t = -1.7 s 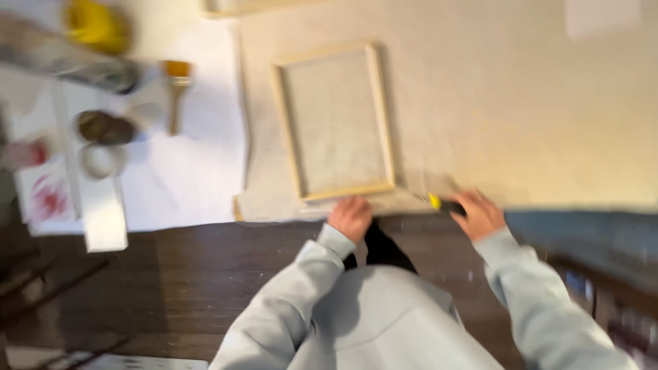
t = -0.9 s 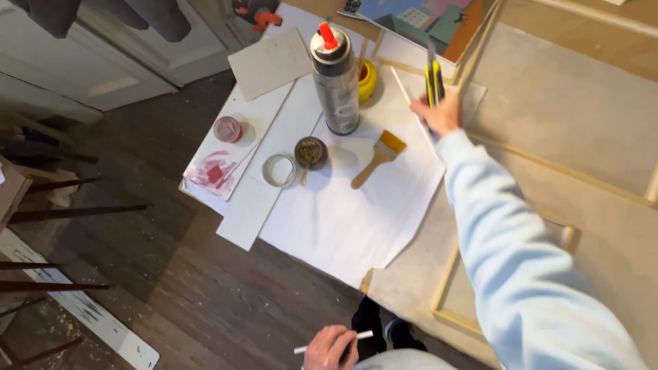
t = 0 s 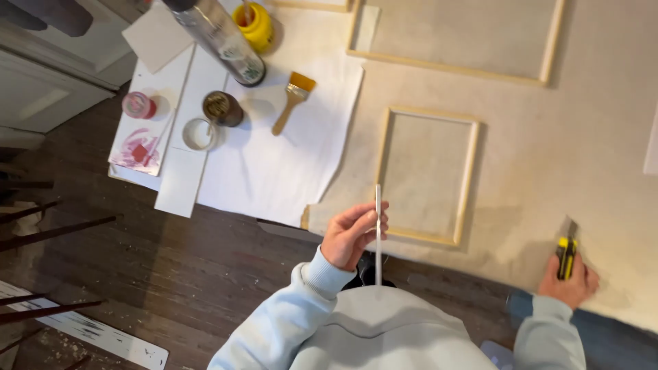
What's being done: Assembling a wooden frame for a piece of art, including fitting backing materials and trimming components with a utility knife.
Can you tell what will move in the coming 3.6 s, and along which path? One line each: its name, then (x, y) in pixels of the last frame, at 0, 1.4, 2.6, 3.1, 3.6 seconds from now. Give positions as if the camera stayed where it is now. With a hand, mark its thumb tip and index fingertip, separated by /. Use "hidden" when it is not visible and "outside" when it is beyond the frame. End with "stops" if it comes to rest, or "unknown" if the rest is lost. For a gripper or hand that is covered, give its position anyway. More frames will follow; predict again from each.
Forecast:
thin white strip: (378, 238) (161, 361) (165, 279) (109, 327) (132, 302)
clear tape backing strip: hidden hidden (195, 231) (249, 232) hidden
left hand: (372, 218)/(383, 207) (174, 321)/(186, 307) (156, 276)/(156, 269) (97, 336)/(95, 333) (129, 309)/(128, 303)
right hand: (555, 257)/(574, 250) (161, 307)/(148, 303) (210, 247)/(213, 244) (264, 222)/(265, 220) (270, 229)/(276, 226)

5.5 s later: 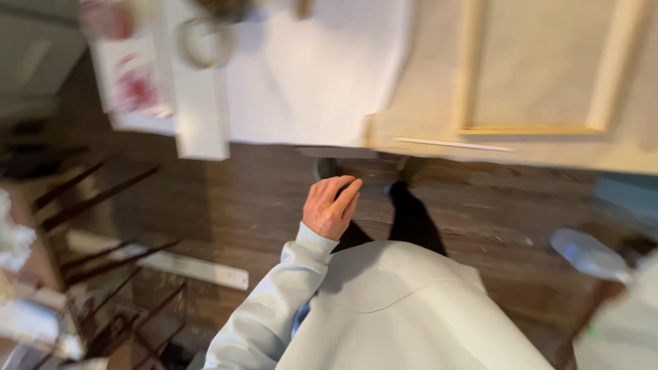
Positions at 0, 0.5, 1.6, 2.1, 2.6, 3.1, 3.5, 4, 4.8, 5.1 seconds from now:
yellow and black utility knife: hidden (275, 182) (249, 178) (250, 180) (246, 182) (239, 185) (267, 195) (413, 201) (426, 183) (425, 181)
thin white strip: (454, 145) (454, 145) (454, 145) (454, 145) (454, 145) (454, 145) (454, 145) (454, 145) (436, 158) (435, 156)
small white tape piece: hidden hidden hidden hidden hidden hidden (250, 163) (400, 165) (403, 153) (401, 152)
left hand: (355, 191)/(359, 181) (231, 171)/(233, 163) (243, 178)/(239, 161) (226, 173)/(230, 159) (220, 170)/(227, 158) (223, 178)/(223, 163) (242, 192)/(243, 179) (369, 192)/(376, 175) (385, 172)/(397, 155) (386, 172)/(399, 154)

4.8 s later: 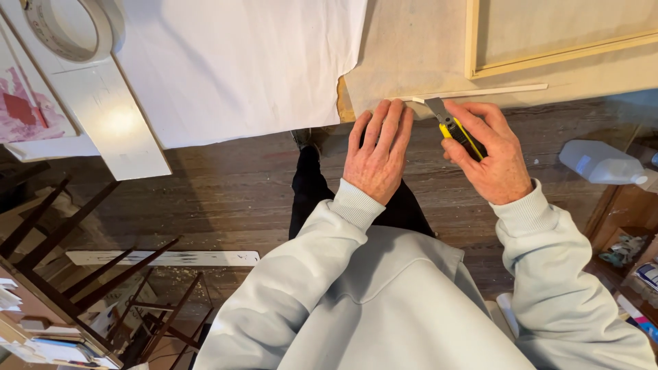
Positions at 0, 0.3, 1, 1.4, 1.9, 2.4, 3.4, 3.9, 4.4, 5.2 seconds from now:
yellow and black utility knife: (458, 134) (457, 131) (454, 130) (455, 129) (453, 131) (452, 132) (304, 188) (232, 181) (229, 178) (227, 182)
thin white strip: (466, 94) (464, 91) (463, 89) (463, 88) (462, 88) (462, 88) (446, 105) stops
left hand: (399, 133)/(411, 105) (399, 133)/(414, 103) (403, 130)/(414, 98) (403, 131)/(414, 102) (403, 128)/(413, 96) (401, 124)/(413, 94) (271, 187)/(260, 165) (213, 181)/(196, 161) (209, 180)/(195, 158) (217, 185)/(188, 161)
right hand: (446, 139)/(447, 103) (444, 136)/(445, 101) (442, 136)/(442, 99) (443, 135)/(444, 99) (441, 137)/(443, 100) (441, 136)/(443, 99) (298, 192)/(296, 150) (227, 187)/(213, 153) (226, 185)/(212, 152) (222, 190)/(201, 158)

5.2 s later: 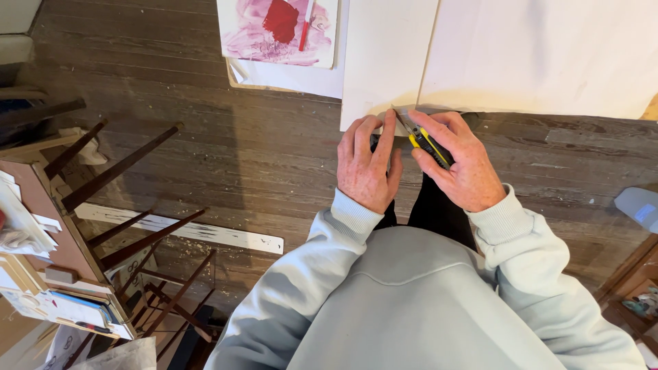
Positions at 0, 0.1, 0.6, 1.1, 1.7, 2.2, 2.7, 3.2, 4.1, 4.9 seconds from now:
yellow and black utility knife: (428, 145) (426, 146) (506, 156) outside outside outside outside outside outside outside
small white tape piece: hidden hidden (429, 109) outside outside outside outside hidden hidden hidden
left hand: (397, 148)/(394, 112) (396, 148)/(392, 114) (424, 168)/(436, 145) (637, 195)/outside outside outside outside outside outside outside
right hand: (412, 153)/(408, 113) (411, 155)/(406, 115) (458, 160)/(461, 117) outside outside outside outside outside outside outside

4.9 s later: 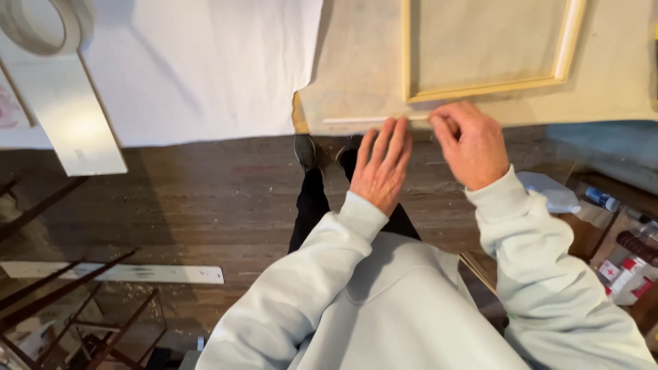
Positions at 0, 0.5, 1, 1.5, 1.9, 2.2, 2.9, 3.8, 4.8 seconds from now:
thin white strip: (391, 119) (383, 118) (390, 117) (397, 111) (399, 110) (399, 112) (388, 113) (235, 267) (201, 271)
left hand: (398, 153)/(410, 130) (396, 149)/(400, 133) (399, 152)/(404, 132) (410, 161)/(419, 136) (409, 159)/(418, 132) (409, 163)/(416, 136) (397, 120)/(399, 120) (248, 259)/(234, 231) (218, 266)/(198, 239)
right hand: (430, 122)/(430, 118) (426, 116)/(425, 115) (432, 115)/(432, 114) (366, 113)/(370, 108) (366, 114)/(371, 110) (365, 115)/(370, 111) (468, 160)/(472, 153) (227, 247)/(214, 246) (193, 253)/(183, 254)

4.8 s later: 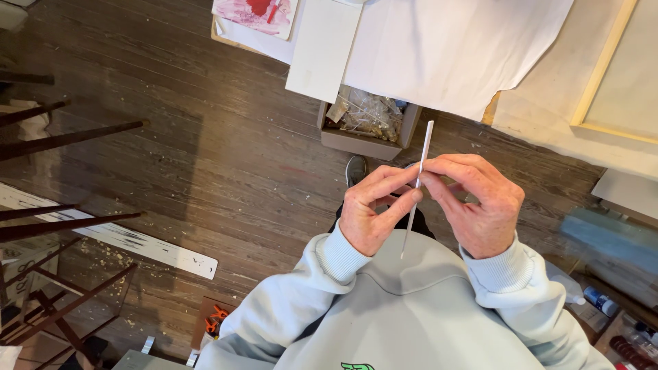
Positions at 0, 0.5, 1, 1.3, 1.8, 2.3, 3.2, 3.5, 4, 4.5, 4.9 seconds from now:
thin white strip: (416, 189) (413, 193) (414, 198) (410, 198) (339, 169) (353, 160) (356, 159) (353, 161) (348, 159) (335, 175) (352, 184)
left hand: (418, 194)/(418, 164) (414, 197)/(414, 169) (413, 199)/(415, 170) (411, 199)/(412, 169) (340, 172)/(332, 149) (351, 167)/(347, 144) (369, 182)/(374, 162) (364, 179)/(368, 159) (357, 176)/(360, 155) (349, 185)/(352, 170) (365, 191)/(368, 184)
right hand: (425, 170)/(425, 166) (422, 173)/(421, 167) (421, 173)/(425, 169) (421, 171)/(425, 167) (404, 121)/(405, 116) (390, 214)/(394, 196) (392, 203)/(392, 201) (394, 203)/(394, 197) (384, 188)/(381, 188) (400, 141)/(401, 138) (435, 192)/(422, 189)

